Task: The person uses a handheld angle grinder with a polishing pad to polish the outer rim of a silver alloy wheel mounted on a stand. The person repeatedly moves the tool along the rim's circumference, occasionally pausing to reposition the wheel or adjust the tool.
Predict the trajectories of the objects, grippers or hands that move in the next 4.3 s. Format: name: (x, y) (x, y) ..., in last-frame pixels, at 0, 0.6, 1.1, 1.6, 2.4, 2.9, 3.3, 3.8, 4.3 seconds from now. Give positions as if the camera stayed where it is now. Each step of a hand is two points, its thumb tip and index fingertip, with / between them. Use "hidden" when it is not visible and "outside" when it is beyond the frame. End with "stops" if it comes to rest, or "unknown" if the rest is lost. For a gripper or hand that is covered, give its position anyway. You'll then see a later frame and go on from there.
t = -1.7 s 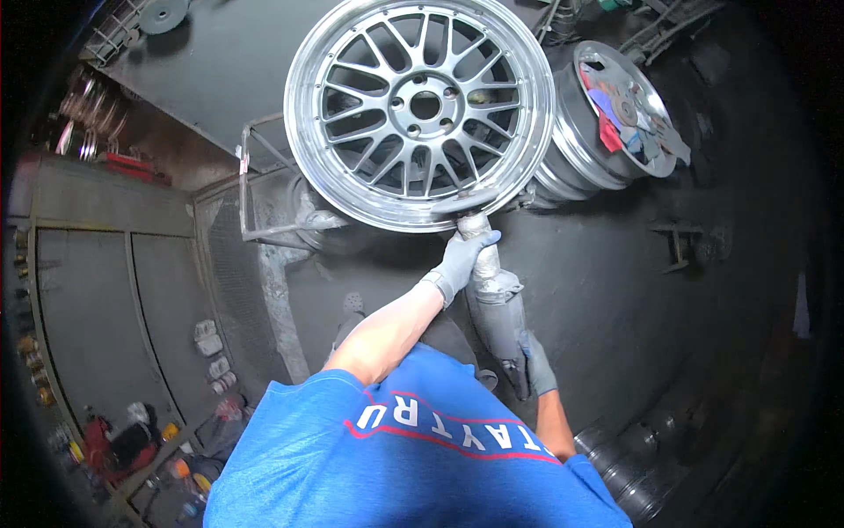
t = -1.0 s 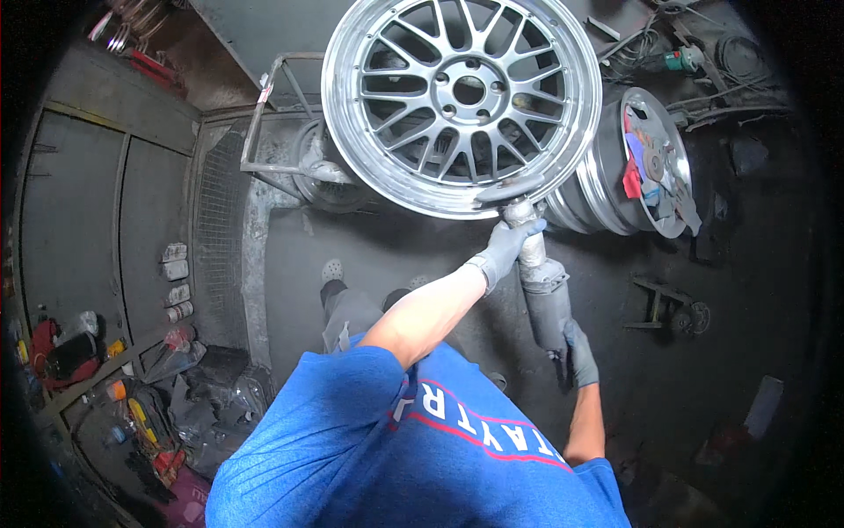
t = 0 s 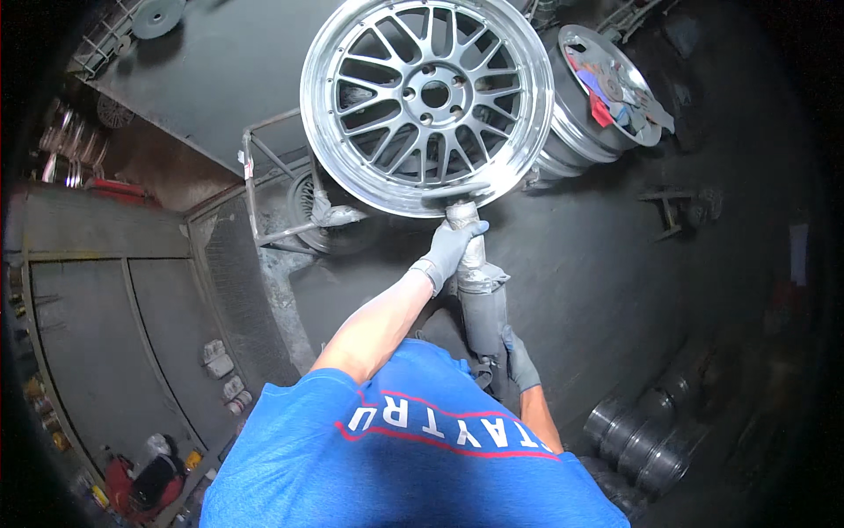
grey handheld grinder with polishing disc: (479, 281) (567, 221) (516, 264) (481, 273) (538, 251) (479, 277) (542, 250) (531, 254) (479, 276)
left hand: (485, 224)/(475, 218) (540, 175)/(532, 175) (504, 206)/(493, 204) (480, 214)/(467, 211) (518, 197)/(507, 193) (474, 217)/(461, 213) (522, 197)/(508, 193) (510, 204)/(499, 199) (470, 219)/(457, 213)
right hand: (508, 324)/(489, 324) (605, 246)/(593, 247) (553, 297)/(534, 304) (521, 319)/(494, 327) (578, 281)/(563, 287) (519, 316)/(494, 323) (579, 277)/(565, 282) (569, 283)/(556, 281) (516, 313)/(498, 317)

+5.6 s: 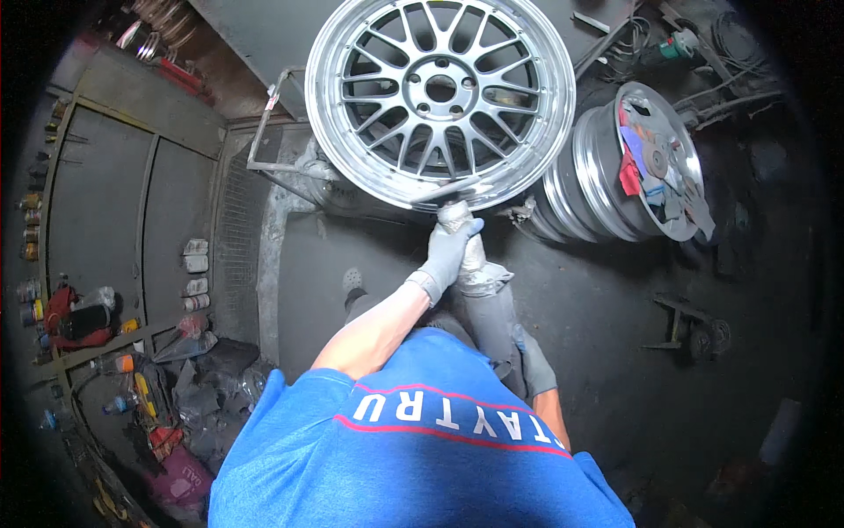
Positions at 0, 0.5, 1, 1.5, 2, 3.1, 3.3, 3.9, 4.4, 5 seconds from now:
grey handheld grinder with polishing disc: (483, 284) (474, 287) (395, 269) (355, 268) (350, 277) (351, 281) (373, 276) (468, 292) (472, 287) (394, 280)
left hand: (481, 223)/(471, 215) (477, 222)/(469, 215) (413, 210)/(412, 201) (339, 214)/(343, 211) (305, 244)/(311, 237) (329, 240)/(335, 232) (367, 228)/(372, 223) (479, 227)/(474, 223) (480, 224)/(475, 219) (421, 224)/(427, 221)
right hand: (519, 325)/(498, 328) (502, 332)/(482, 332) (410, 328)/(395, 320) (385, 318)/(399, 302) (568, 139)/(580, 151) (382, 317)/(404, 294) (383, 331)/(404, 309) (489, 349)/(476, 343) (490, 347)/(479, 341) (383, 341)/(381, 333)

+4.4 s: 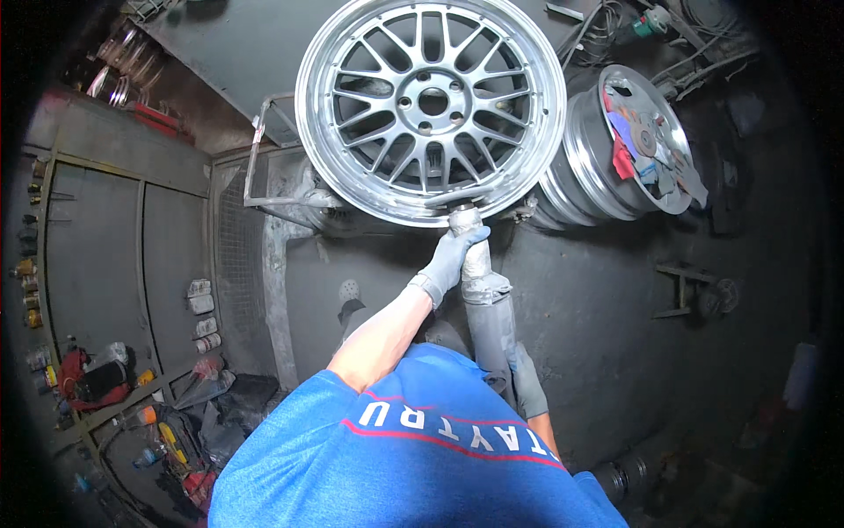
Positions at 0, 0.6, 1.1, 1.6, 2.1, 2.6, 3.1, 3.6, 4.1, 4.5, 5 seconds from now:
grey handheld grinder with polishing disc: (485, 292) (409, 298) (390, 294) (476, 298) (549, 266) (460, 301) (409, 294) (473, 301) (423, 300) (439, 298) (459, 301)
left hand: (484, 230)/(479, 226) (429, 241)/(432, 235) (418, 239)/(419, 233) (481, 238)/(477, 232) (532, 210)/(528, 209) (468, 239)/(464, 231) (429, 237)/(427, 229) (479, 240)/(474, 232) (441, 237)/(437, 226) (454, 237)/(449, 227) (463, 241)/(460, 233)
right hand: (512, 346)/(499, 342) (408, 360)/(404, 351) (389, 353)/(382, 342) (496, 348)/(486, 344) (583, 306)/(572, 305) (480, 352)/(464, 350) (421, 355)/(399, 348) (492, 352)/(476, 352) (439, 354)/(419, 345) (439, 315)/(428, 311) (464, 319)/(456, 314)

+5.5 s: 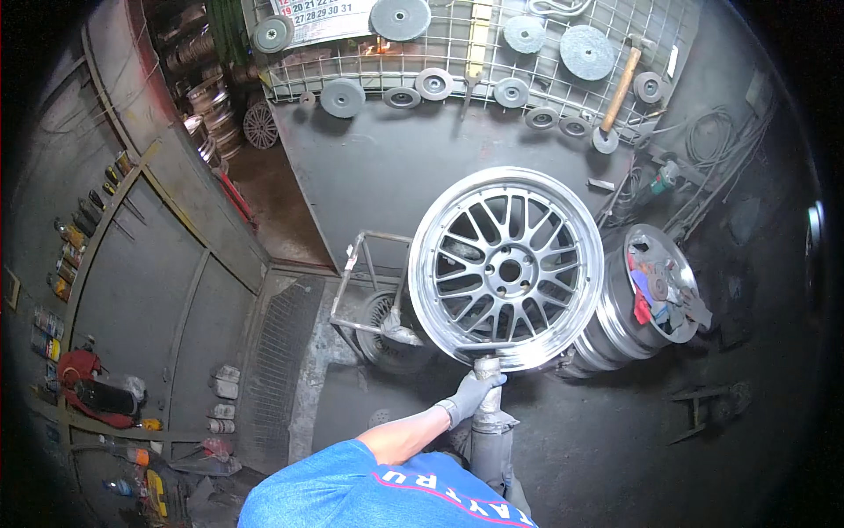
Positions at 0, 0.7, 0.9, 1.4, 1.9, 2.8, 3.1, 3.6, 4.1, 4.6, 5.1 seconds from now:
grey handheld grinder with polishing disc: (492, 426) (498, 423) (521, 426) (491, 421) (454, 417) (449, 420) (441, 424) (411, 426) (441, 424) (514, 433) (545, 416)
left hand: (505, 377)/(498, 371) (506, 375)/(498, 368) (527, 379)/(518, 372) (501, 373)/(494, 364) (451, 366)/(449, 366) (410, 399)/(407, 396) (404, 401)/(405, 399) (385, 393)/(387, 388) (428, 380)/(426, 378) (514, 382)/(509, 379) (545, 363)/(539, 367)
right hand: (499, 446)/(489, 443) (519, 440)/(508, 438) (532, 445)/(521, 441) (513, 446)/(506, 440) (478, 451)/(479, 440) (590, 260)/(597, 260) (582, 270)/(592, 269) (553, 336)/(558, 333) (470, 448)/(467, 441) (533, 470)/(528, 462) (566, 454)/(559, 451)

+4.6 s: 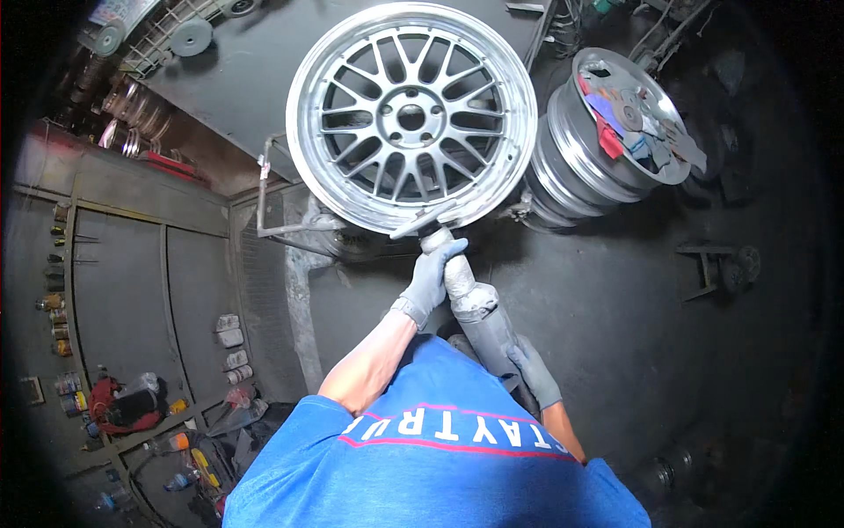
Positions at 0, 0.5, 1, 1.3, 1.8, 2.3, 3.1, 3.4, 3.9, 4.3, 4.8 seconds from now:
grey handheld grinder with polishing disc: (475, 305) (508, 280) (475, 295) (436, 304) (394, 300) (475, 299) (532, 274) (457, 304) (427, 302) (500, 294) (456, 301)
left hand: (459, 244)/(454, 242) (495, 216)/(490, 221) (472, 234)/(469, 235) (445, 245)/(448, 244) (414, 246)/(415, 242) (474, 239)/(470, 237) (511, 217)/(509, 218) (457, 240)/(454, 236) (436, 240)/(435, 236) (488, 233)/(485, 230) (453, 240)/(450, 234)
right hand: (506, 348)/(504, 336) (542, 326)/(537, 321) (496, 348)/(497, 341) (442, 363)/(447, 355) (395, 357)/(396, 349) (499, 346)/(496, 340) (570, 306)/(564, 307) (483, 349)/(471, 352) (448, 357)/(434, 355) (529, 337)/(522, 338) (484, 347)/(475, 347)

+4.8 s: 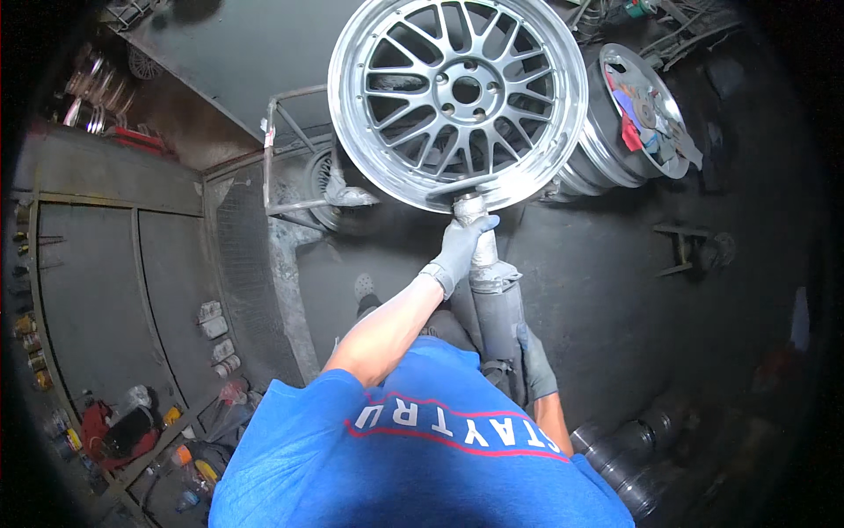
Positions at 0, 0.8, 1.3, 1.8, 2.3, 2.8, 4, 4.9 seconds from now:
grey handheld grinder with polishing disc: (493, 280) (529, 279) (492, 284) (471, 279) (507, 284) (439, 270) (608, 198) (540, 265)
left hand: (494, 219)/(485, 212) (521, 222)/(513, 218) (491, 224)/(481, 217) (474, 218)/(462, 210) (510, 226)/(498, 222) (447, 206)/(438, 198) (572, 158)/(570, 159) (530, 208)/(520, 203)
right hand: (521, 324)/(506, 323) (557, 318)/(545, 315) (520, 324)/(503, 322) (501, 321)/(478, 323) (536, 327)/(513, 327) (471, 319)/(447, 319) (650, 221)/(639, 219) (573, 296)/(556, 299)

